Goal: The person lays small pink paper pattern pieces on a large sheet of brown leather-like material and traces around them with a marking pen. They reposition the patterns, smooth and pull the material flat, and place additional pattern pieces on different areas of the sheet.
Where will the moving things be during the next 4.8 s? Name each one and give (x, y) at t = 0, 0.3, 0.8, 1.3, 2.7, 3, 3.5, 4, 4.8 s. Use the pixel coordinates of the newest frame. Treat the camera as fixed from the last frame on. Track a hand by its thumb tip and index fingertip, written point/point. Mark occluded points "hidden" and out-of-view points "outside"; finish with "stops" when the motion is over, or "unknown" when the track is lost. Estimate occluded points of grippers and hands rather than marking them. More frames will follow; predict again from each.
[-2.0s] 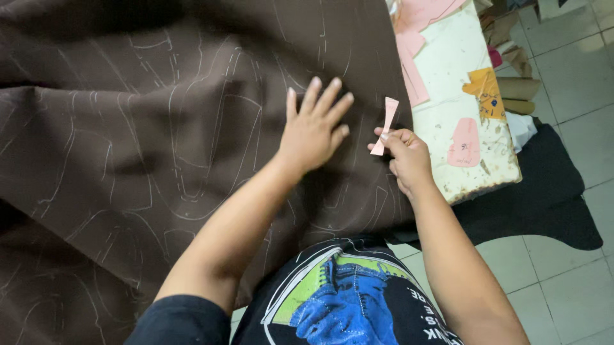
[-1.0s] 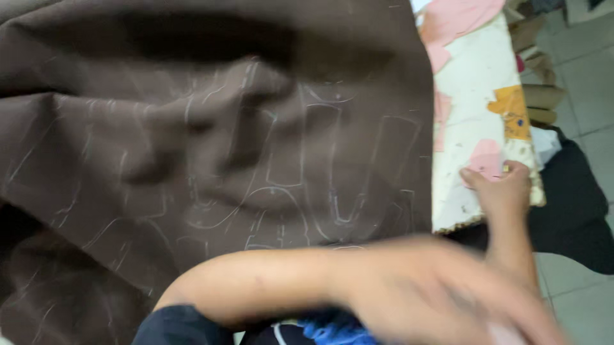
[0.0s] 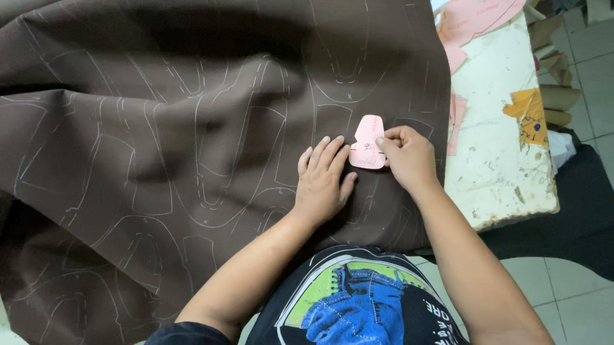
large brown leather-like sheet: (211, 149) (211, 149) (211, 148) (236, 146) (217, 159) (187, 171) (218, 175) (229, 168) (218, 178)
rounded notched pink pattern piece: (368, 143) (369, 143) (382, 144) (398, 136) (421, 188) (348, 135) (366, 143) (372, 139) (383, 117)
left hand: (353, 177)/(346, 148) (355, 173)/(351, 150) (306, 155)/(296, 128) (210, 59)/(167, 12) (280, 172)/(264, 153) (269, 174)/(236, 152) (157, 195)/(148, 209) (114, 152)/(105, 114) (200, 259)/(190, 248)
right hand: (379, 140)/(382, 140) (380, 141)/(385, 139) (389, 143)/(399, 135) (408, 135)/(417, 125) (431, 189)/(422, 178) (367, 130)/(360, 99) (381, 134)/(373, 104) (384, 132)/(376, 103) (398, 104)/(388, 79)

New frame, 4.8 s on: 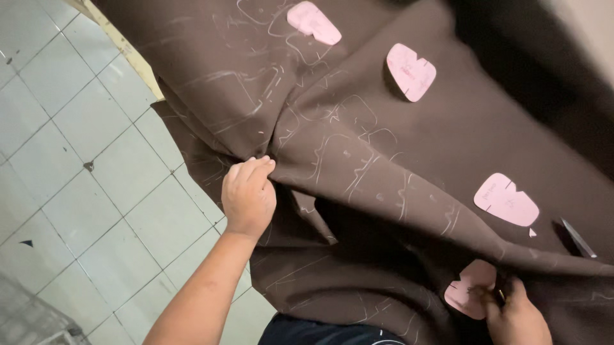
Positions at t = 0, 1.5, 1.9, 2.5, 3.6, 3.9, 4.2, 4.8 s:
large brown leather-like sheet: (355, 163) (361, 145) (359, 143) (361, 149) (366, 143) (355, 139) stops
rounded notched pink pattern piece: (471, 289) (451, 321) (435, 314) (421, 317) (403, 259) (402, 218) (405, 205) (369, 213)
thin gold marking pen: hidden hidden hidden hidden (465, 269) (450, 272) (433, 276) (419, 256)
left hand: (263, 175)/(272, 162) (323, 177)/(321, 152) (353, 200)/(363, 165) (350, 204)/(355, 173) (330, 154)/(324, 123) (334, 153)/(328, 124) (335, 153)/(330, 126) (355, 192)/(376, 173)
right hand: (483, 293)/(503, 272) (447, 329)/(443, 281) (438, 333)/(429, 284) (425, 336)/(421, 281) (425, 259)/(436, 221) (424, 236)/(425, 219) (405, 238)/(410, 225) (392, 235)/(399, 219)

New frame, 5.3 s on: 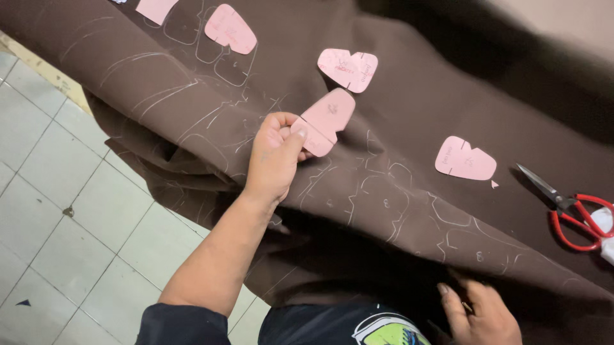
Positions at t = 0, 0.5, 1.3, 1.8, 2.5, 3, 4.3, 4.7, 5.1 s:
large brown leather-like sheet: (341, 163) (336, 167) (349, 157) (356, 144) (384, 147) (393, 169) stops
rounded notched pink pattern piece: (323, 123) (328, 124) (458, 341) (435, 330) (431, 299) (442, 273) (444, 256) (445, 256) (449, 258)
thin gold marking pen: (467, 307) (470, 271) hidden hidden hidden hidden (466, 288) (468, 288) (473, 289)
left hand: (300, 129)/(299, 121) (300, 124)/(300, 108) (428, 196)/(449, 161) (449, 177)/(463, 169) (506, 192)/(542, 179) (419, 268)/(445, 246) (414, 265)/(434, 246) stops
right hand: (442, 290)/(458, 277) (447, 267)/(474, 250) outside (442, 338)/(434, 332) (440, 308)/(436, 305) (436, 289)/(438, 284) (455, 281)/(470, 263) (456, 281)/(472, 263) (457, 286)/(476, 268)

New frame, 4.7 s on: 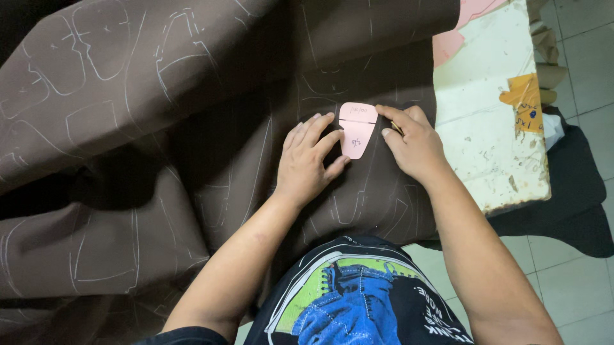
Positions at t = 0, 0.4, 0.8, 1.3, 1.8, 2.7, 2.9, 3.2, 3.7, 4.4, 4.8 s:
thin gold marking pen: (396, 127) (400, 124) (395, 127) (397, 128) (397, 131) (385, 130) (384, 134) (385, 134) (386, 135) (387, 136) (408, 159)
left hand: (345, 160)/(339, 134) (344, 161)/(338, 135) (344, 161)/(339, 135) (344, 160)/(339, 135) (344, 161)/(340, 134) (333, 156)/(339, 134) (341, 159)/(339, 133) (341, 159)/(339, 132) (341, 158)/(340, 132) (341, 158)/(338, 135) (335, 156)/(333, 130)
right hand: (386, 132)/(380, 109) (390, 134)/(387, 109) (385, 136)/(380, 111) (389, 135)/(384, 110) (388, 137)/(380, 113) (361, 163)/(380, 112) (358, 164)/(379, 112) (357, 163)/(379, 112) (361, 163)/(381, 111) (364, 163)/(379, 109) (435, 130)/(440, 116)

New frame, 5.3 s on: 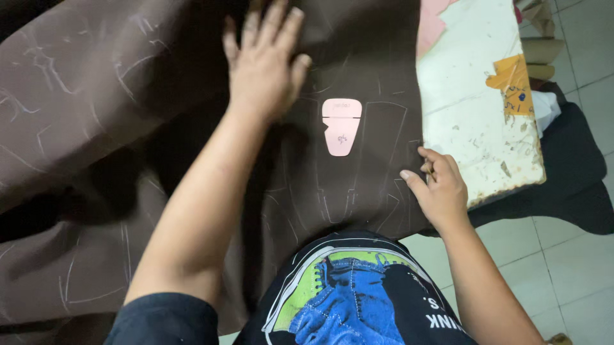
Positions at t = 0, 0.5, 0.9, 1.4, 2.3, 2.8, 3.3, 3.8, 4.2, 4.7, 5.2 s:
large brown leather-like sheet: (197, 139) (209, 132) (223, 138) (218, 131) (194, 189) (195, 194) (193, 179) (191, 149) (190, 165) (214, 190) (214, 186)
left hand: (306, 61)/(296, 14) (296, 50)/outside (291, 54)/outside (324, 211)/(331, 181) (300, 183)/(294, 155) (299, 169)/(286, 136) (322, 186)/(310, 152) (324, 194)/(316, 164) (317, 193)/(313, 168) (183, 199)/(144, 188) (379, 170)/(360, 159)
right hand: (406, 175)/(422, 153) (429, 177)/(435, 164) (425, 173)/(433, 161) (405, 199)/(422, 179) (416, 255)/(412, 254) (383, 326)/(378, 320) (394, 221)/(402, 204) (396, 202)/(399, 195) (411, 180)/(415, 171) (439, 160)/(443, 152) (385, 194)/(375, 174)

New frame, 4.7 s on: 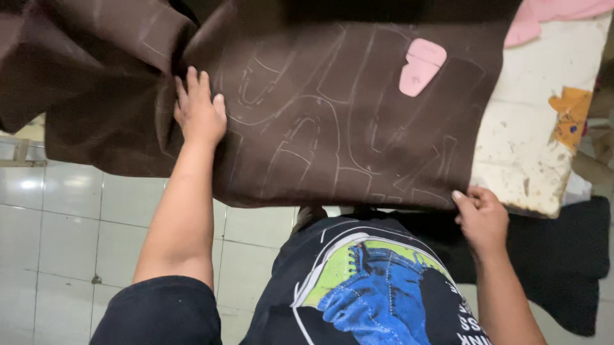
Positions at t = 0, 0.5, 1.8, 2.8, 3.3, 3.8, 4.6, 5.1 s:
large brown leather-like sheet: (254, 101) (258, 90) (266, 74) stops
narrow pink hourglass pattern piece: hidden (454, 95) (477, 143) (388, 125) (392, 144) (455, 146) (439, 123) (437, 65)
rounded notched pink pattern piece: (421, 66) (421, 66) (421, 66) (421, 66) (414, 74) stops
left hand: (228, 88)/(205, 58) (402, 158)/(390, 144) (375, 166)/(387, 149) (359, 132)/(368, 114) (375, 131)/(384, 108) (378, 130)/(388, 101) (375, 132)/(382, 108) (376, 134)/(395, 96)
right hand: (454, 191)/(461, 188) (394, 184)/(395, 164) (468, 157)/(480, 154) (385, 138)/(385, 146) (398, 155)/(396, 161) (445, 161)/(443, 164) (430, 139)/(435, 136) (429, 77)/(433, 78)

